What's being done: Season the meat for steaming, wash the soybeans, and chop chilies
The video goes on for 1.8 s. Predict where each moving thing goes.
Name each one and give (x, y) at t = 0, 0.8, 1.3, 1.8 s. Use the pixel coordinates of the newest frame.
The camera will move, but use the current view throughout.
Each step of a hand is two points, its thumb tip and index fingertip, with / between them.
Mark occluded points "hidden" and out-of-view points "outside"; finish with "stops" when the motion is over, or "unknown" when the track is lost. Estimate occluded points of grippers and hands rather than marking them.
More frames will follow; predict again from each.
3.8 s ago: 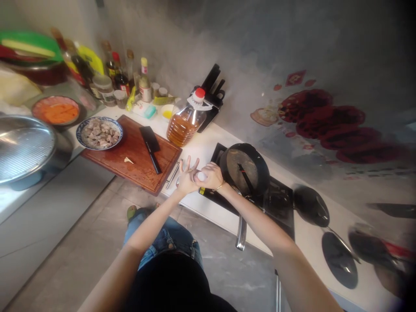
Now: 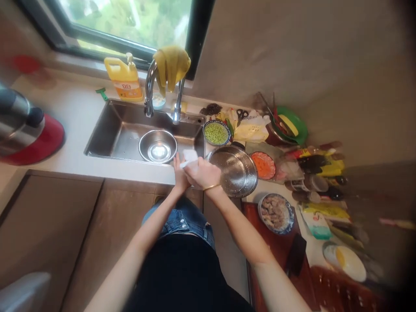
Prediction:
white paper tissue: (190, 159) (191, 170) (214, 148) (267, 116)
right hand: (186, 166)/(196, 166) (188, 176)/(195, 170) (231, 146)/(223, 144) (238, 130)/(228, 132)

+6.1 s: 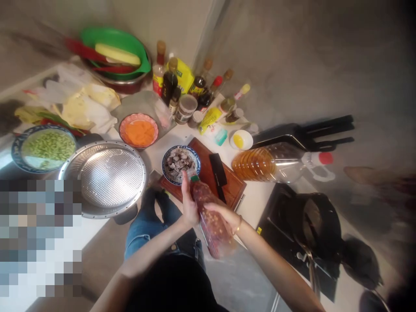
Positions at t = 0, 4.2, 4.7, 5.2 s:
plastic bottle of chopped chili: (212, 218) (214, 207) (214, 218) (216, 205)
left hand: (193, 200)/(184, 175) (205, 195)/(205, 170) (204, 202)/(205, 178) (204, 200)/(204, 178)
right hand: (203, 200)/(198, 194) (205, 182)/(204, 183) (202, 188)/(201, 190) (203, 188)/(199, 188)

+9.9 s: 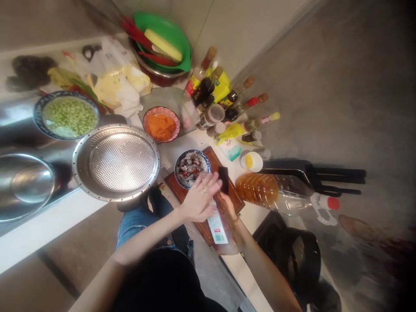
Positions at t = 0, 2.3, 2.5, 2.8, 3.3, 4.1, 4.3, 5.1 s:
plastic bottle of chopped chili: (220, 224) (191, 197) (177, 192) (161, 188) (184, 197) (242, 225) (268, 249) (268, 253)
white bottle cap: hidden hidden hidden hidden hidden hidden outside (299, 276)
left hand: (221, 210)/(225, 181) (215, 222)/(184, 172) (208, 218)/(172, 167) (202, 209)/(176, 158) (208, 211)/(206, 172) (268, 255)/(275, 245) (293, 282)/(305, 280) (277, 266)/(292, 257)

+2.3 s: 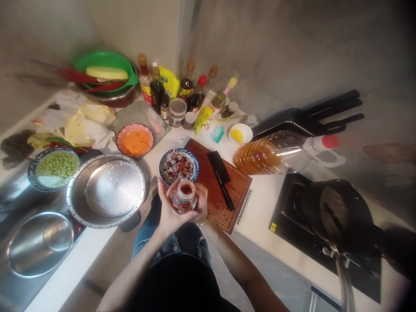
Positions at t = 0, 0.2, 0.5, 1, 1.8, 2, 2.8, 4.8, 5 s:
plastic bottle of chopped chili: (184, 197) (171, 198) (153, 199) (175, 199) (244, 205) (282, 220) (296, 224) (258, 225) (258, 225)
white bottle cap: hidden hidden hidden hidden hidden (371, 268) (331, 237) hidden hidden
left hand: (197, 213)/(157, 178) (187, 213)/(144, 178) (177, 206)/(138, 170) (186, 206)/(168, 171) (267, 228)/(273, 214) (308, 247)/(324, 241) (307, 234)/(322, 218) (79, 233)/(44, 237) (80, 220)/(50, 226)

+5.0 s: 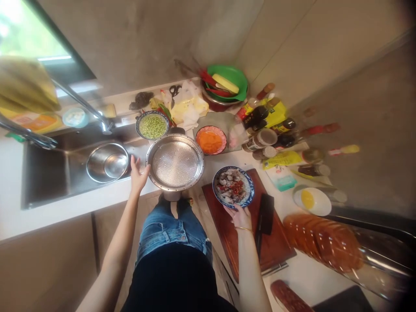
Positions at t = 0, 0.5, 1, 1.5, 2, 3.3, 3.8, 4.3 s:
blue-and-white bowl of meat: (233, 187) (188, 163) (172, 154) (173, 156) (174, 158) (11, 245) (9, 238) hidden
perforated steel steamer tray: (176, 162) (176, 162) (176, 162) (176, 162) (176, 164) (17, 249) (13, 242) hidden
left hand: (150, 165)/(132, 155) (142, 153)/(133, 144) (134, 150)/(130, 142) (150, 140)/(147, 130) (179, 132)/(176, 123) outside outside outside
right hand: (232, 203)/(237, 198) (193, 182)/(197, 176) (176, 170)/(182, 164) (177, 170)/(185, 166) (177, 188)/(179, 191) (38, 237)/(49, 231) (24, 231)/(36, 227) unknown

